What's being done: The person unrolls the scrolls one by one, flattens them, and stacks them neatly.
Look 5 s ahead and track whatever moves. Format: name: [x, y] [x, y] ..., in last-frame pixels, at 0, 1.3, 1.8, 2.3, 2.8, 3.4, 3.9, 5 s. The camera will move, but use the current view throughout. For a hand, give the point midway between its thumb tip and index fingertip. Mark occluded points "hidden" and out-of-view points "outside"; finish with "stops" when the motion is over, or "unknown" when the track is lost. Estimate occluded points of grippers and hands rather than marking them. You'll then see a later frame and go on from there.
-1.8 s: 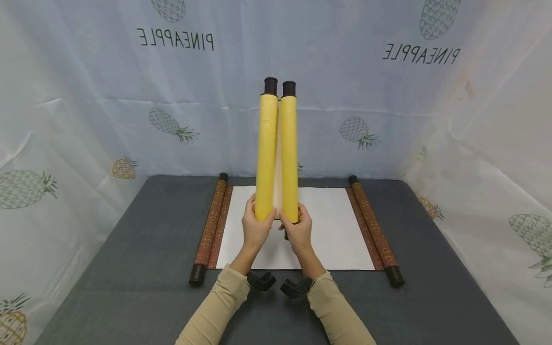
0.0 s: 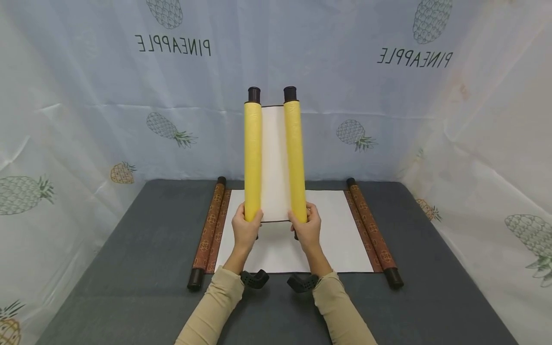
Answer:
left hand: [256, 207] [253, 203] [251, 203] [248, 201] [245, 201] [240, 200] [239, 199] [232, 196]
right hand: [294, 209] [298, 208] [300, 207] [303, 206] [303, 207] [303, 205] [304, 207] [311, 202]

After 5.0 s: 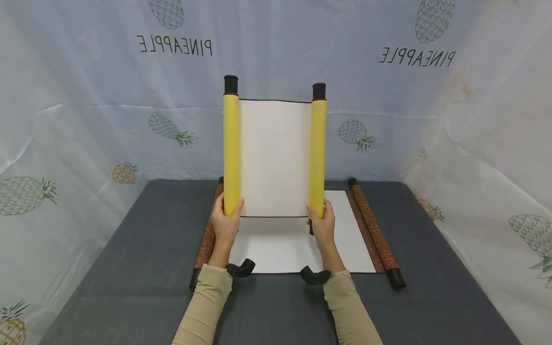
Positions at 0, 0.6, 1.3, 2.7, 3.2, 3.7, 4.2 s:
left hand: [234, 196] [233, 198] [230, 196] [224, 195] [224, 195] [220, 195] [217, 195]

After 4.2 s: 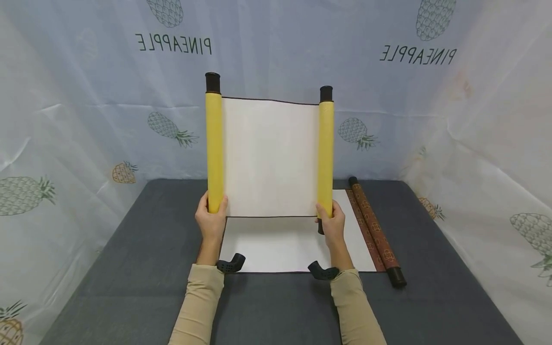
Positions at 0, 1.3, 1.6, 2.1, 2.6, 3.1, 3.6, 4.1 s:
right hand: [321, 203] [324, 200] [325, 202] [329, 201] [330, 204] [332, 205] stops

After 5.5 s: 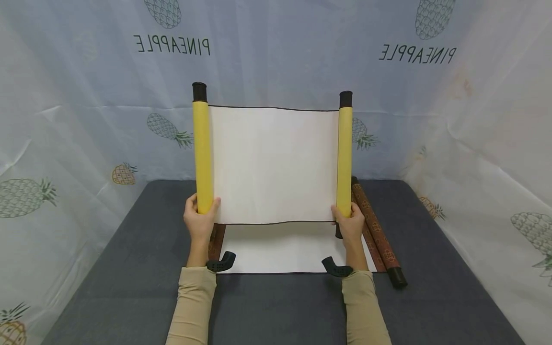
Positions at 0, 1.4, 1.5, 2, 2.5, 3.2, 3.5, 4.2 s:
left hand: [207, 197] [201, 197] [202, 197] [199, 198] [199, 199] [197, 198] stops
right hand: [338, 206] [344, 203] [346, 202] [347, 204] [347, 206] [348, 203] [350, 204] [355, 201]

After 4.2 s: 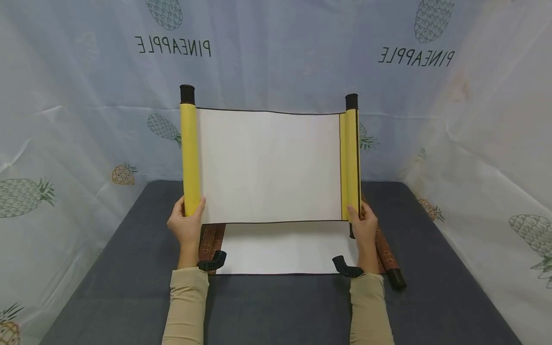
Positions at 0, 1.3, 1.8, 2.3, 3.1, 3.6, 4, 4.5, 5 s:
left hand: [192, 197] [192, 199] [192, 198] [189, 198] [185, 199] [182, 196] [183, 197] stops
right hand: [354, 203] [362, 204] [366, 203] stops

